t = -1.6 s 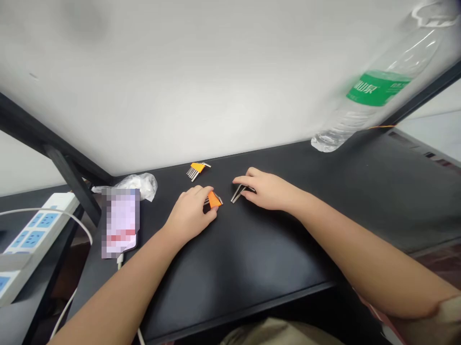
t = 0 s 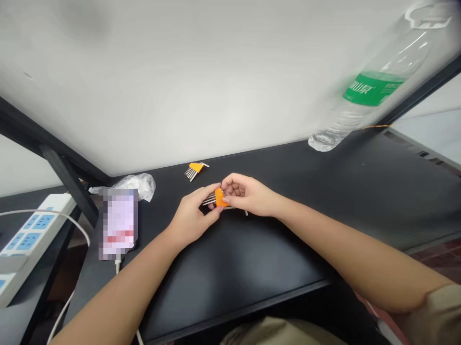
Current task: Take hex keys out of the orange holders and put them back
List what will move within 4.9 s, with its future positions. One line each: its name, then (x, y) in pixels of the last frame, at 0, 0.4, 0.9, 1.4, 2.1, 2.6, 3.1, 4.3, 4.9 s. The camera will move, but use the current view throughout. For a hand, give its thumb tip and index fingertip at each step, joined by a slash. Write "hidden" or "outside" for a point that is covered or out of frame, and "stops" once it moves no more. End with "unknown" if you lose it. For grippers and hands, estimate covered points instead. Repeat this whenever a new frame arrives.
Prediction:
medium silver hex key: hidden hidden hidden (225, 194) (225, 194) (225, 194) (229, 190) (243, 192) (241, 199)
medium silver hex key: hidden hidden hidden (225, 191) (225, 192) (224, 192) (229, 188) (244, 197) (241, 196)
right hand: (224, 203)/(223, 193) (230, 204)/(226, 196) (226, 201)/(226, 200) (229, 194)/(232, 195) (221, 191)/(221, 195) (227, 198)/(225, 198) (238, 193)/(233, 190) (257, 192)/(259, 195) (251, 198)/(250, 200)

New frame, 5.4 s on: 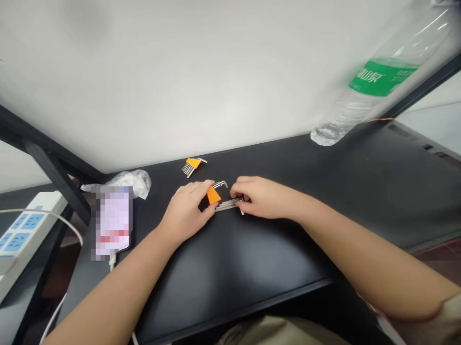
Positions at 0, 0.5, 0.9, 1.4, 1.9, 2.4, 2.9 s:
orange hex key holder: (213, 196) (220, 202) (219, 200) (211, 194) (211, 194) (211, 194) (208, 191)
small silver hex key: (220, 185) (224, 188) (227, 190) (234, 187) (234, 195) (231, 197) (234, 191)
thinnest silver hex key: (219, 183) (223, 186) (226, 188) (234, 184) (235, 192) (232, 195) (234, 190)
left hand: (215, 202)/(216, 184) (219, 208)/(225, 190) (217, 205)/(223, 189) (211, 201)/(213, 184) (213, 200)/(213, 183) (213, 201)/(213, 182) (208, 198)/(211, 178)
right hand: (241, 202)/(238, 202) (231, 192)/(228, 197) (236, 192)/(227, 190) (242, 186)/(241, 185) (249, 191)/(243, 194) (240, 207)/(241, 201) (242, 196)/(239, 193)

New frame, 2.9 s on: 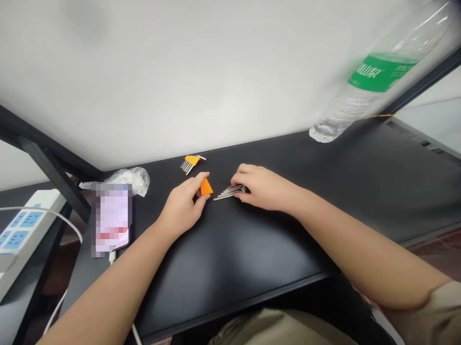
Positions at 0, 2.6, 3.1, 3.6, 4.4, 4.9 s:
left hand: (206, 195)/(209, 175) (218, 202)/(217, 179) (211, 200)/(215, 181) (208, 199)/(212, 177) (211, 197)/(215, 176) (212, 199)/(216, 177)

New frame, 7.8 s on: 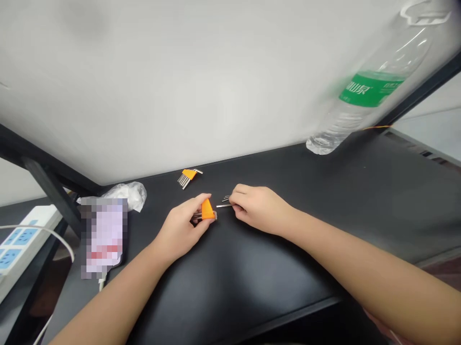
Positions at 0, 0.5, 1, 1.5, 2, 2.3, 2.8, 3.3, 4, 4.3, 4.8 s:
orange hex key holder: (207, 210) (208, 212) (215, 221) (207, 213) (204, 210) (206, 210) (208, 214) stops
large silver hex key: (225, 206) (223, 211) (223, 220) (214, 217) (211, 214) (213, 214) (215, 216) (218, 219) stops
medium silver hex key: (227, 202) (227, 202) (227, 202) (227, 202) (227, 206) (229, 209) (218, 214) (219, 215) (213, 208) (213, 216) (214, 217)
left hand: (211, 219)/(212, 197) (210, 220)/(213, 199) (213, 223)/(219, 206) (208, 219)/(212, 201) (207, 219)/(209, 196) (207, 220)/(212, 198) (208, 221)/(214, 204) (209, 222)/(216, 207) (208, 219)/(210, 201) stops
right hand: (239, 206)/(239, 209) (233, 213)/(230, 216) (217, 212)/(228, 214) (219, 225)/(212, 223) (239, 208)/(237, 208) (243, 214)/(242, 216) (230, 215)/(222, 216) (230, 215)/(223, 218) (223, 220)/(219, 219) (226, 241)/(212, 223) (242, 202)/(237, 201)

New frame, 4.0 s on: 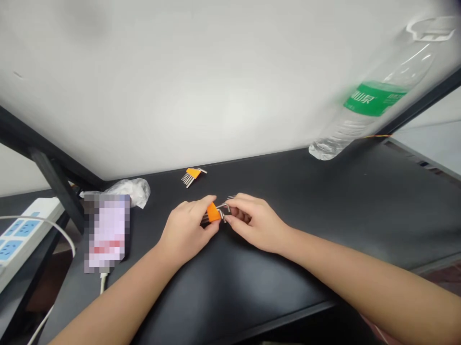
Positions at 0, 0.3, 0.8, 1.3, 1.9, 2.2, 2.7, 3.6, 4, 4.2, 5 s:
medium silver hex key: (222, 206) (221, 214) (221, 215) (221, 212) (224, 217) hidden hidden hidden hidden hidden hidden
medium silver hex key: (234, 200) (234, 200) (234, 199) (238, 209) (230, 211) (227, 210) (219, 208) (216, 211) hidden hidden hidden
small silver hex key: (235, 197) (235, 197) (235, 197) (235, 197) (235, 197) (235, 197) (235, 197) (236, 199) (243, 203) (243, 203) (234, 206)
left hand: (213, 218)/(215, 200) (213, 220)/(218, 203) (212, 223)/(218, 202) (213, 221)/(218, 203) (216, 224)/(220, 209) (216, 222)/(219, 211) (212, 217)/(212, 208) (209, 217)/(214, 201) (211, 213)/(214, 207) (209, 213)/(217, 200) (220, 218)/(221, 204)
right hand: (229, 219)/(224, 218) (230, 239)/(216, 222) (245, 202)/(241, 201) (250, 216)/(250, 217) (237, 211)/(237, 213) (227, 203)/(231, 208) (221, 231)/(215, 201) (247, 201)/(246, 204) (254, 206)/(256, 210) (254, 206)/(256, 211) (249, 213)/(244, 217)

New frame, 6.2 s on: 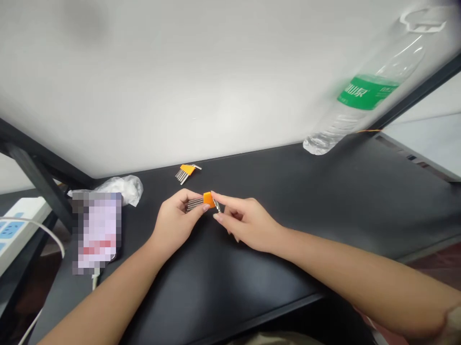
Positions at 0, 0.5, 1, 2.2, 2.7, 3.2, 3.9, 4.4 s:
orange hex key holder: (208, 199) (206, 196) (208, 193) (216, 206) (219, 206) (224, 208) (215, 200) (240, 180)
largest silver hex key: (220, 211) (218, 205) (221, 198) (225, 215) (229, 216) hidden hidden hidden
thinnest silver hex key: hidden hidden (235, 194) (226, 199) (228, 198) (224, 199) hidden hidden
left hand: (211, 205)/(204, 202) (207, 200)/(202, 198) (204, 197)/(203, 191) (212, 205)/(211, 206) (211, 204)/(214, 204) (215, 207)/(214, 199) (209, 202)/(207, 199) (198, 201)/(191, 180)
right hand: (218, 215)/(209, 195) (238, 206)/(234, 203) (246, 203)/(246, 203) (236, 200)/(235, 204) (235, 196)/(236, 200) (224, 194)/(229, 197) (224, 207)/(213, 198) (247, 181)/(241, 171)

